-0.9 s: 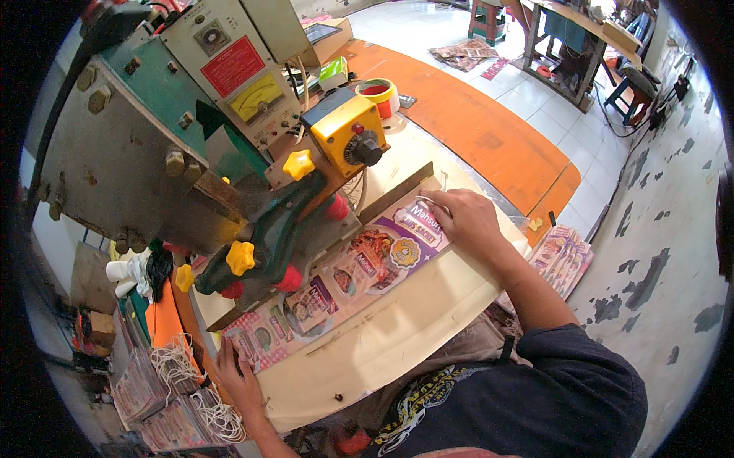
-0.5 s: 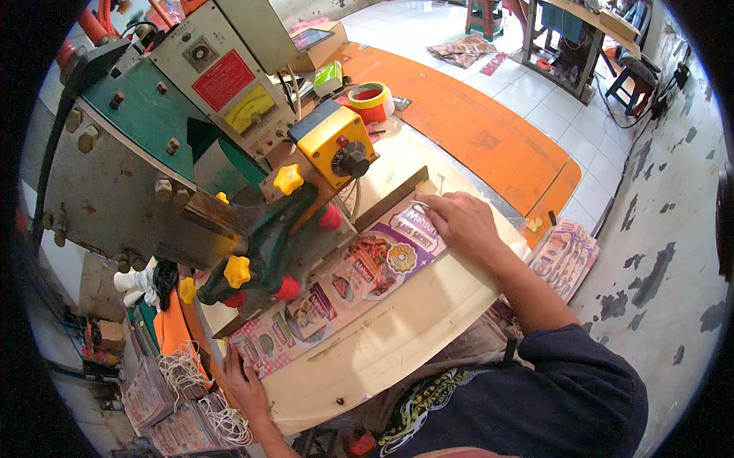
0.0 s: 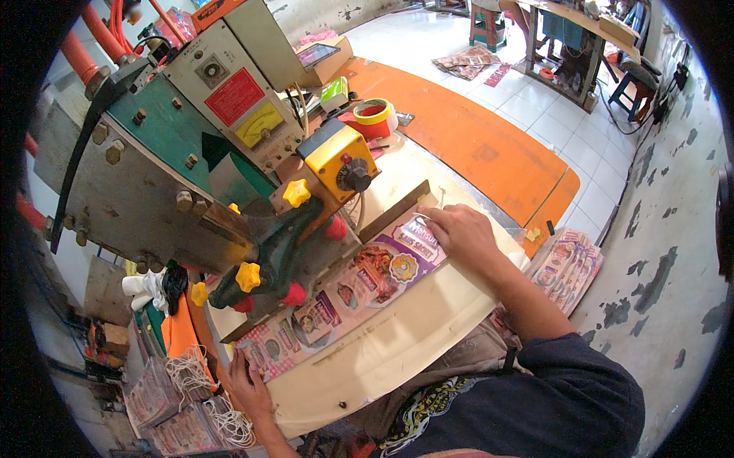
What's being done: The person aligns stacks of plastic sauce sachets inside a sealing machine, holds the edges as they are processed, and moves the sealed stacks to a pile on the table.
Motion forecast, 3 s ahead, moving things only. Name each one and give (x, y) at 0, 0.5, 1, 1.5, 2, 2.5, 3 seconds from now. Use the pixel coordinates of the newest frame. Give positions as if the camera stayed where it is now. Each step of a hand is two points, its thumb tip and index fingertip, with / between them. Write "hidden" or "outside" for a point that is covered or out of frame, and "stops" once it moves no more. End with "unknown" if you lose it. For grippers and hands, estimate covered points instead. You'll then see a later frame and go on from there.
right hand: (430, 225)/(424, 212) (435, 223)/(430, 215) (440, 219)/(438, 213) (440, 221)/(437, 212) (438, 219)/(434, 210) (440, 217)/(439, 210) (441, 210)/(436, 201)

